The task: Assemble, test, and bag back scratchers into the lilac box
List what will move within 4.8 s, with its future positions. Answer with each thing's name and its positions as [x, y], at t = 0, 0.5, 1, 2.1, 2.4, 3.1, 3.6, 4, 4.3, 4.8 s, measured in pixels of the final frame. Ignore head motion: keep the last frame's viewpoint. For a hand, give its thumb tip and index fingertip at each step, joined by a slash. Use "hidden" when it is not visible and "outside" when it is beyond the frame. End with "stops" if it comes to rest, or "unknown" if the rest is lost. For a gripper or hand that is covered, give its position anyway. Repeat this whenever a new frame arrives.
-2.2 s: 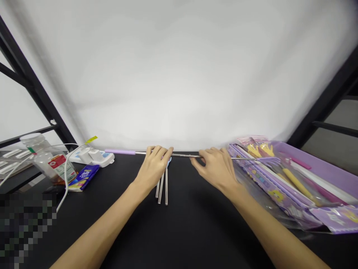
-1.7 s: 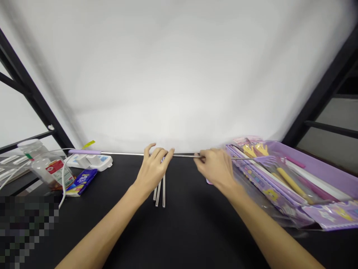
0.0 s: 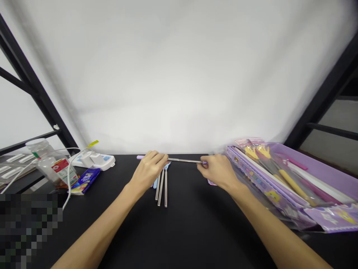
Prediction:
purple telescopic back scratcher: [178, 160] [180, 161] [174, 154] [173, 157] [179, 157] [183, 167] [180, 151] [172, 151] [170, 150] [172, 154]
left hand: [170, 162]/[171, 161] [168, 161]/[171, 159] [155, 156]/[161, 144] [171, 162]/[178, 151] [157, 158]/[161, 157] [173, 169]/[178, 169] [143, 147]/[146, 146] [143, 150]/[142, 149] [156, 151]/[156, 151] [167, 159]/[170, 153]
right hand: [200, 163]/[203, 169] [197, 161]/[201, 166] [210, 157]/[211, 163] [203, 160]/[203, 163] [206, 161]/[206, 164] [189, 168]/[190, 173] [212, 156]/[215, 164] [219, 155]/[221, 162] [226, 155]/[229, 162] [213, 152]/[216, 158]

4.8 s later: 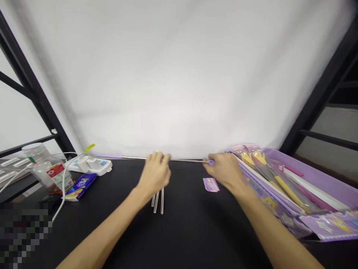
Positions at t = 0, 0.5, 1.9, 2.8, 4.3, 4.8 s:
purple telescopic back scratcher: [169, 160] [179, 163] [181, 169] [192, 170] [179, 169] [179, 166]
clear plastic sleeve: hidden hidden hidden [235, 175] [211, 159] [199, 158]
left hand: [164, 165]/[167, 158] [159, 165]/[165, 159] [174, 175]/[175, 170] [185, 178]/[186, 178] [173, 174]/[173, 176] [176, 172]/[176, 166]
right hand: [210, 158]/[213, 164] [208, 160]/[211, 165] [196, 168]/[194, 169] [227, 166]/[227, 168] [210, 150]/[215, 145] [200, 155]/[208, 138]

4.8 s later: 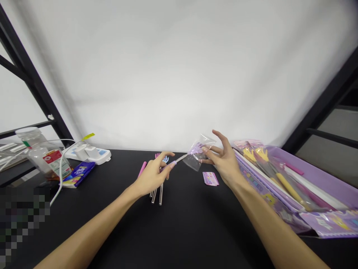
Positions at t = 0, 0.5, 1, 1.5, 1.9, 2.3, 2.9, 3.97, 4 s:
purple telescopic back scratcher: [180, 158] [183, 157] [193, 152] [200, 151] [194, 150] [189, 160] [180, 204] [187, 223] [187, 223]
clear plastic sleeve: [200, 152] [192, 154] [196, 154] [200, 158] [198, 153] [191, 168] [187, 210] [191, 222] [191, 222]
left hand: [176, 164]/[176, 158] [180, 167]/[179, 171] [182, 173]/[178, 183] [184, 187]/[183, 170] [183, 174]/[178, 177] [180, 170]/[174, 163] [172, 163]/[169, 150] [185, 181]/[183, 161] [185, 181]/[183, 161]
right hand: [203, 148]/[212, 132] [188, 158]/[200, 134] [189, 155]/[193, 139] [197, 151]/[200, 137] [191, 157]/[192, 142] [184, 168]/[183, 157] [189, 200]/[179, 186] [209, 183]/[206, 173] [209, 184]/[206, 173]

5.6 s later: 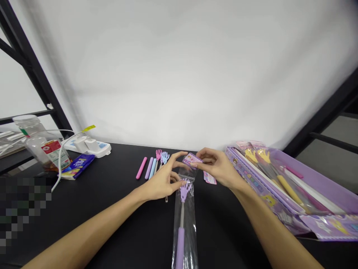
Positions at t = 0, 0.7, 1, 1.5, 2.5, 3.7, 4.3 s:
purple telescopic back scratcher: [181, 226] [178, 224] [178, 223] [178, 225] [245, 160] hidden hidden
clear plastic sleeve: [185, 223] [183, 221] [182, 219] [182, 220] [243, 158] hidden hidden
pink label card: [192, 161] [195, 161] [190, 164] [190, 169] [231, 127] hidden hidden
left hand: [186, 183]/[188, 155] [187, 182]/[188, 154] [186, 179]/[186, 151] [187, 180]/[186, 152] [219, 141]/[209, 125] [212, 149]/[212, 151] [145, 159]/[145, 159]
right hand: [193, 164]/[197, 161] [194, 165]/[189, 156] [193, 162]/[185, 156] [191, 158]/[190, 155] [241, 160]/[241, 155] [237, 146]/[240, 150] [166, 180]/[174, 176]

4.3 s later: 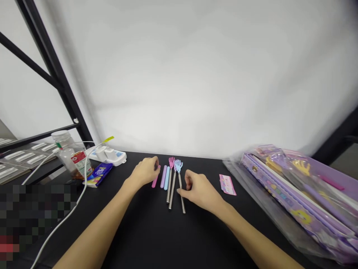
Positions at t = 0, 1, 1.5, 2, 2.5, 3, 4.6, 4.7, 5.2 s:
light blue handle grip: [167, 178] [167, 169] [168, 168] [171, 165] [187, 176] [175, 169] [183, 174] [184, 175] [189, 178]
metal shaft with blue claw: [181, 185] [202, 172] [218, 164] [219, 168] [221, 172] [208, 169] [208, 174] [208, 176] [208, 178]
left hand: [159, 167]/[159, 167] [167, 171]/[163, 175] [170, 170]/[176, 166] [176, 167]/[183, 162] [191, 179]/[193, 181] [180, 171]/[183, 170] [188, 175]/[184, 182] [189, 177]/[186, 183] [190, 181]/[187, 179]
right hand: [182, 189]/[189, 185] [198, 171]/[197, 171] [203, 161]/[209, 164] [204, 163]/[211, 168] [198, 173]/[207, 177] [210, 168]/[211, 169] [206, 176]/[202, 177] [206, 177]/[204, 181] [203, 179]/[203, 182]

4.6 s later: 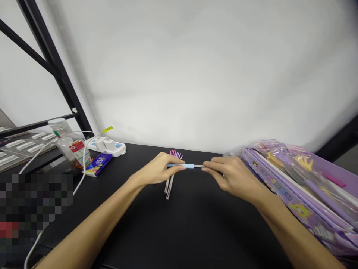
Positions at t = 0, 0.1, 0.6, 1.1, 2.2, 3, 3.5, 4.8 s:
light blue handle grip: [182, 166] [182, 167] [188, 169] [188, 171] hidden [119, 146] [120, 134] [145, 143]
metal shaft with blue claw: [207, 167] [207, 168] [207, 170] [200, 173] [199, 155] [199, 153] [199, 150] [206, 153]
left hand: [187, 166]/[182, 173] [188, 168]/[184, 174] [189, 172]/[186, 171] [189, 173]/[183, 174] [167, 152]/[172, 151] [184, 154]/[185, 150] [178, 149]/[178, 145] [171, 151]/[175, 146]
right hand: [205, 168]/[201, 170] [205, 169]/[202, 173] [202, 171]/[201, 175] [198, 173]/[196, 175] [219, 159]/[220, 165] [238, 157]/[248, 168] [248, 157]/[252, 168] [243, 164]/[240, 160]

